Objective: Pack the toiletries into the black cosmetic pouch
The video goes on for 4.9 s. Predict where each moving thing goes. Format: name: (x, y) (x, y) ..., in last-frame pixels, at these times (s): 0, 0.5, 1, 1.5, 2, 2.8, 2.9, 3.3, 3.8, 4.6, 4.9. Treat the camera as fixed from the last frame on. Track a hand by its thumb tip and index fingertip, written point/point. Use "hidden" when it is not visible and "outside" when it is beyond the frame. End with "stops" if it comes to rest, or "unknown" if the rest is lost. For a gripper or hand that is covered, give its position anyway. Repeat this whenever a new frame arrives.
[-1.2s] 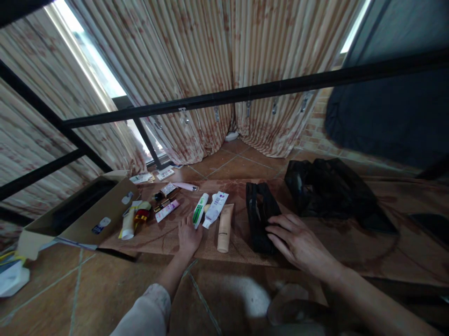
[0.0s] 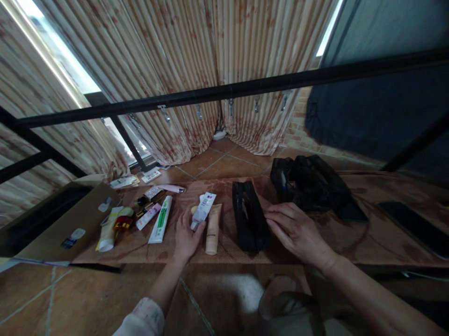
white tube with purple print: (203, 209) (187, 205) (186, 207) (189, 207) (189, 207) (214, 205) (222, 207) (242, 210) (250, 214) (254, 228) (254, 219)
left hand: (199, 222)/(190, 209) (189, 221)/(185, 214) (188, 221)/(182, 214) (189, 221)/(184, 214) (190, 222)/(184, 214) (212, 225)/(207, 211) (221, 227)/(219, 213) (244, 229)/(249, 214) (253, 223)/(258, 210) (252, 218)/(262, 209) (228, 211)/(231, 199)
right hand: (270, 222)/(262, 220) (270, 223)/(263, 221) (271, 223)/(266, 221) (270, 223)/(266, 221) (271, 223)/(266, 222) (266, 226)/(259, 217) (265, 227)/(258, 217) (263, 230)/(257, 227) stops

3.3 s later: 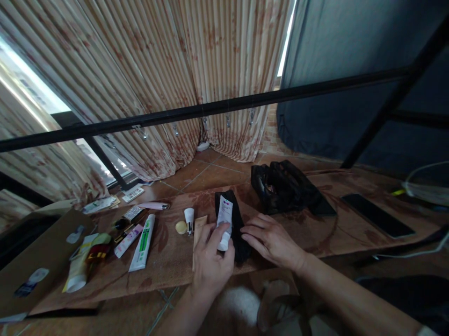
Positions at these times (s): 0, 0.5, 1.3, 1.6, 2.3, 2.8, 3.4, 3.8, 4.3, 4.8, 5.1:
white tube with purple print: (224, 221) (233, 224) (239, 237) (237, 228) stops
left hand: (227, 240)/(230, 224) (236, 233)/(240, 219) (235, 228)/(243, 217) (211, 224)/(213, 211) (203, 246)/(196, 237) stops

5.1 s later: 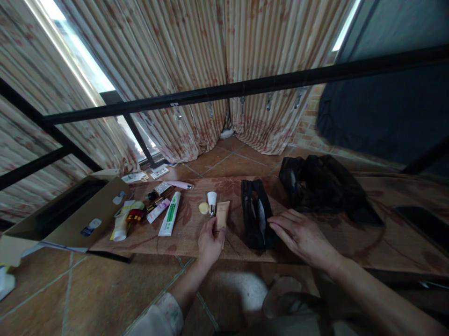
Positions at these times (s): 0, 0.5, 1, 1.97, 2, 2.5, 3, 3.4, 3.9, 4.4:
left hand: (222, 228)/(218, 219) (222, 228)/(218, 219) (222, 228)/(218, 219) (222, 228)/(218, 218) (222, 228)/(218, 218) (222, 228)/(218, 219) (222, 228)/(218, 218) (222, 228)/(218, 218) (222, 227)/(218, 218) (204, 216)/(202, 202)

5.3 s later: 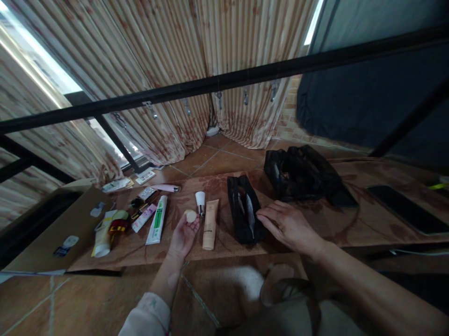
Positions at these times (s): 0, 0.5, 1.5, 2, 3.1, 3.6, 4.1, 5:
left hand: (186, 215)/(191, 213) (181, 212)/(191, 214) (190, 219)/(190, 214) (193, 220)/(191, 215) (194, 220)/(192, 216) (194, 220)/(192, 216) (192, 218)/(191, 214) (184, 213)/(192, 212)

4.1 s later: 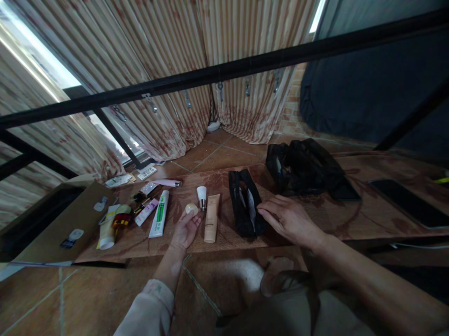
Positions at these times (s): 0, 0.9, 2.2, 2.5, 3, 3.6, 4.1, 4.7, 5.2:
small round pale yellow jar: (191, 210) (192, 211) (196, 210) (196, 210) (196, 210) (198, 206) (247, 202) (247, 209) (246, 214)
left hand: (193, 212)/(193, 208) (186, 207)/(194, 207) (194, 214)/(195, 211) (195, 213)/(195, 211) (195, 213)/(195, 211) (197, 208)/(199, 199) (251, 209)/(253, 197) (251, 214)/(254, 210) (214, 212)/(212, 206)

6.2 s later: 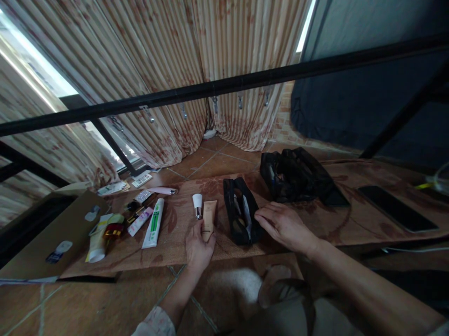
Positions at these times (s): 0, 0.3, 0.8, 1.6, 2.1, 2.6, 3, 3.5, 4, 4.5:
small white bottle with silver cap: (198, 204) (198, 204) (198, 204) (198, 204) (197, 204) (199, 221) (197, 222) (198, 219) (196, 222) (199, 223)
left hand: (213, 234)/(205, 221) (213, 235)/(206, 220) (213, 235)/(207, 222) (207, 228)/(204, 222) (200, 214)/(195, 216) (199, 208)/(195, 208) (203, 216)/(201, 217) (197, 212)/(201, 219) (193, 214)/(200, 215) (198, 218)/(197, 217)

